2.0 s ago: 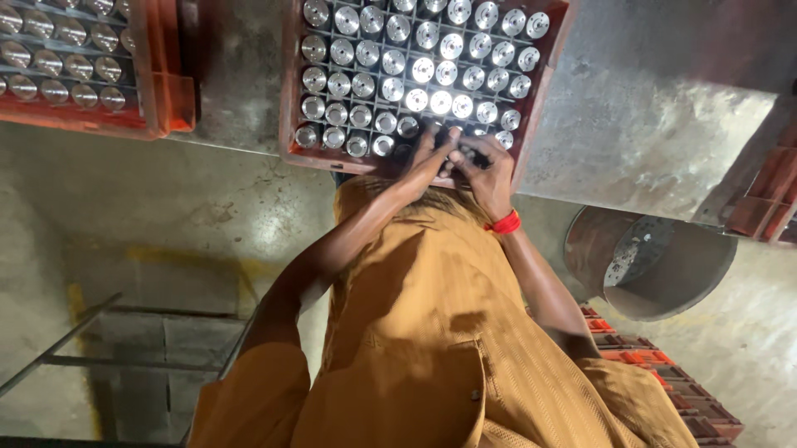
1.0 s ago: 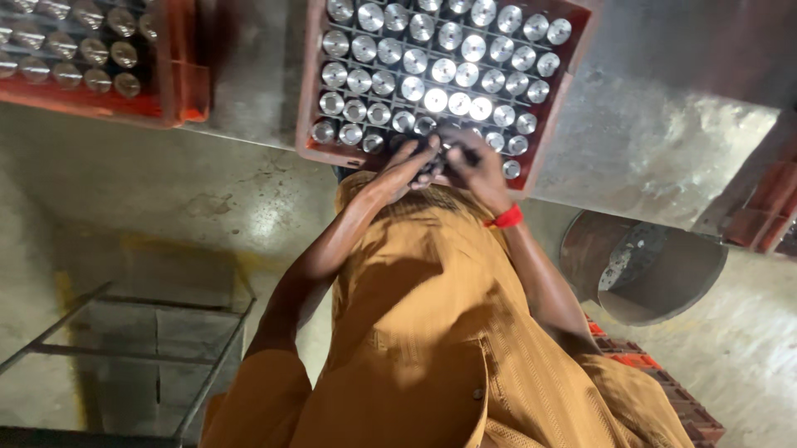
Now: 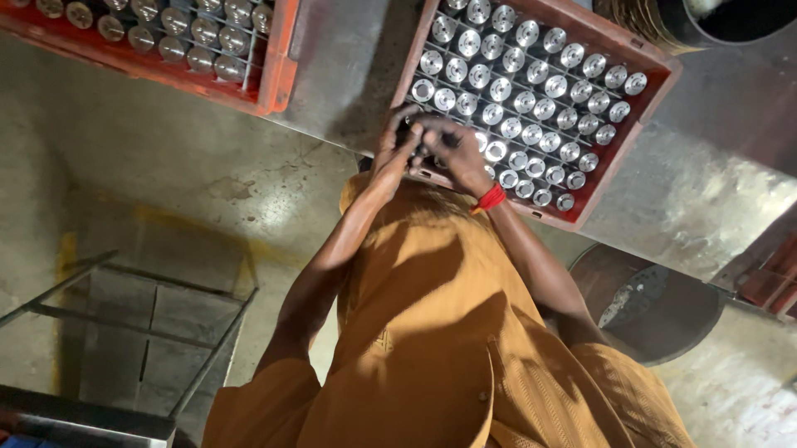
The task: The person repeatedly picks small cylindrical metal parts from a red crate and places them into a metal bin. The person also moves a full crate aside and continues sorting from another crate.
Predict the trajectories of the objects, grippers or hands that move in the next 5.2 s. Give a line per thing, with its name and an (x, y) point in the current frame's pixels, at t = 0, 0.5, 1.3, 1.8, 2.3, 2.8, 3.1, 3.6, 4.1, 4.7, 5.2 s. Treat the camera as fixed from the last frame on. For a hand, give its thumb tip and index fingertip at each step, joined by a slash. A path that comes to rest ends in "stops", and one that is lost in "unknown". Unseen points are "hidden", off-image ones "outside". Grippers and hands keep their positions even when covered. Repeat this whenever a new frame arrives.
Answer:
handful of small dark metal inserts: (408, 137) (406, 151) (416, 147) (439, 146) (433, 143) (454, 163) (463, 161) (472, 157) (477, 160) (468, 165) hidden
left hand: (414, 128)/(415, 117) (404, 130)/(410, 128) (414, 125)/(423, 125) (444, 128)/(447, 126) (445, 128)/(446, 127) (457, 138)/(470, 142) (470, 141)/(480, 141) (482, 136)/(487, 133) (472, 126)/(497, 125) (462, 128)/(497, 130) (485, 123)/(518, 130)
right hand: (426, 129)/(425, 117) (443, 94)/(448, 88) (465, 98)/(471, 93) (465, 134)/(467, 125) (488, 103)/(491, 99) (507, 133)/(514, 129) (504, 118)/(512, 115) (529, 138)/(535, 131) (523, 147)/(528, 133) (535, 134)/(543, 131) (519, 170)/(520, 155)

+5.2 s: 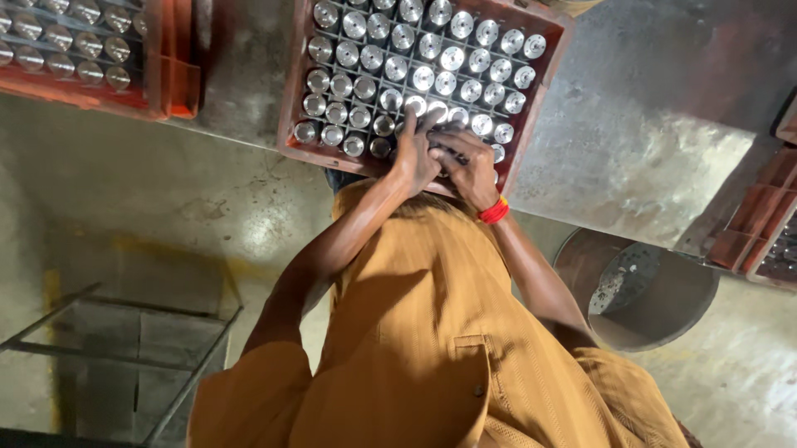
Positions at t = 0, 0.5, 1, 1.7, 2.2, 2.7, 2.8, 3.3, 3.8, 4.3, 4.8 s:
handful of small dark metal inserts: hidden hidden hidden outside (440, 98) (432, 135) (414, 146) (401, 148) (399, 146) (307, 120) (324, 99)
left hand: (406, 108)/(447, 112) (388, 112)/(422, 114) (347, 118)/(383, 114) (337, 118)/(367, 113) (410, 93)/(434, 96) (427, 114)/(440, 119) (421, 117)/(432, 123) (406, 126)/(418, 121) (394, 129)/(396, 116) (295, 95)/(314, 94) (319, 77)/(320, 65)
right hand: (437, 150)/(437, 135) (477, 117)/(487, 112) unknown

